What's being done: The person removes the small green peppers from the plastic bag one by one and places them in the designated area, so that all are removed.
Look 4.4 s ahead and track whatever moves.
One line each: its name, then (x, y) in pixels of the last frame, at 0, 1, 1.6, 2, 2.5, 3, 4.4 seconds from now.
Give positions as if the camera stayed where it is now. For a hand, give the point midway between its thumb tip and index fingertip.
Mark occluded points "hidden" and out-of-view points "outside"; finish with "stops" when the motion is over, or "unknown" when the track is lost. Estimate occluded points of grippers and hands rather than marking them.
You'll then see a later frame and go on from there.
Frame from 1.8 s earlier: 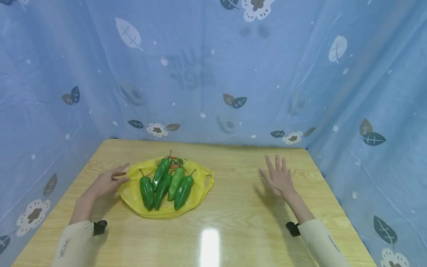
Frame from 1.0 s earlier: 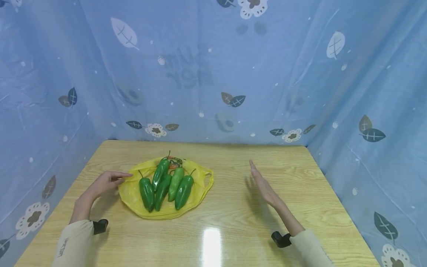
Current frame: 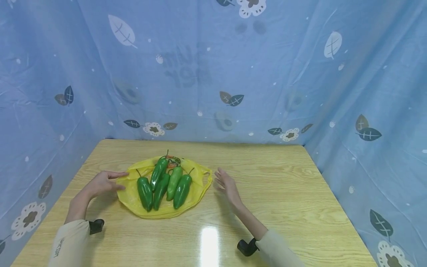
dark green pepper: (182, 191) (182, 191) (181, 188) (183, 186) (186, 182) (186, 180) (222, 166)
right hand: (221, 171) (188, 184) (180, 189) (182, 193) (187, 190) (185, 193) (221, 179)

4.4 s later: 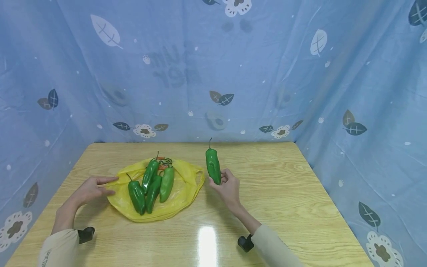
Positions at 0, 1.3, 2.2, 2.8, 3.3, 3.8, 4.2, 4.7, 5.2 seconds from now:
dark green pepper: (213, 166) (214, 159) (212, 156) (208, 160) stops
right hand: (214, 179) (216, 170) (213, 166) (209, 169) (209, 169) (209, 169) (210, 168) (212, 166) (222, 159)

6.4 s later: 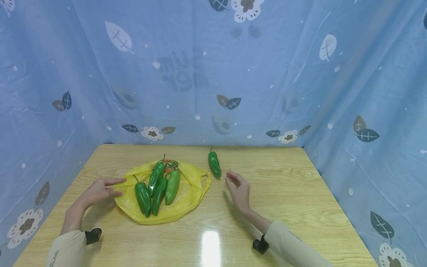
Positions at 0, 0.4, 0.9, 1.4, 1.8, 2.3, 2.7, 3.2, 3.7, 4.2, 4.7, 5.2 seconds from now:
light green pepper: (173, 186) (173, 186) (173, 186) (173, 186) (173, 186) (174, 185) (173, 184) (173, 184) (177, 182) (181, 181) (180, 178) (184, 178)
right hand: (228, 178) (216, 181) (203, 184) (185, 184) (180, 181) (176, 181) (174, 185) (173, 186) (177, 185) (180, 182) (179, 181) (183, 181)

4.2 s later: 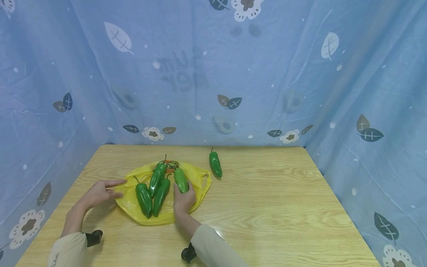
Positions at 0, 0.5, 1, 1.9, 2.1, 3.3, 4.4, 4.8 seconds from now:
light green pepper: (181, 181) (181, 179) (185, 178) (198, 170) (203, 167) (237, 160) (232, 163) (230, 162)
right hand: (181, 183) (179, 182) (184, 182) (198, 174) (203, 171) (236, 163) (232, 167) (231, 166)

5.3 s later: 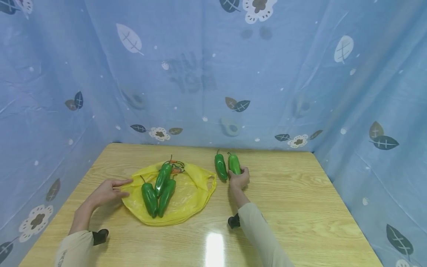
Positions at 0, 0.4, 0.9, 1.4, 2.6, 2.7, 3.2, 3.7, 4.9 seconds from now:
right hand: (235, 170) (235, 170) (234, 168) (240, 165) (219, 184) (216, 184) (199, 188) (175, 192) (171, 196)

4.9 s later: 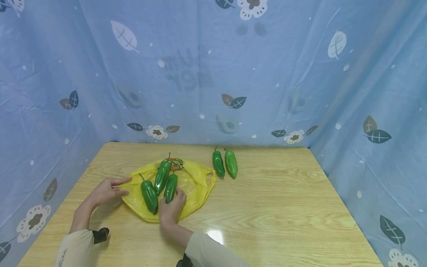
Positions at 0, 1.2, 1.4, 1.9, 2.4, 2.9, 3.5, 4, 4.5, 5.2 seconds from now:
dark green pepper: (171, 189) (175, 186) (175, 186) (176, 182) (184, 170) (194, 165) (219, 159) (234, 157) (245, 157) (247, 156)
right hand: (170, 194) (172, 191) (172, 191) (174, 187) (183, 176) (194, 171) (219, 165) (235, 162) (245, 161) (247, 161)

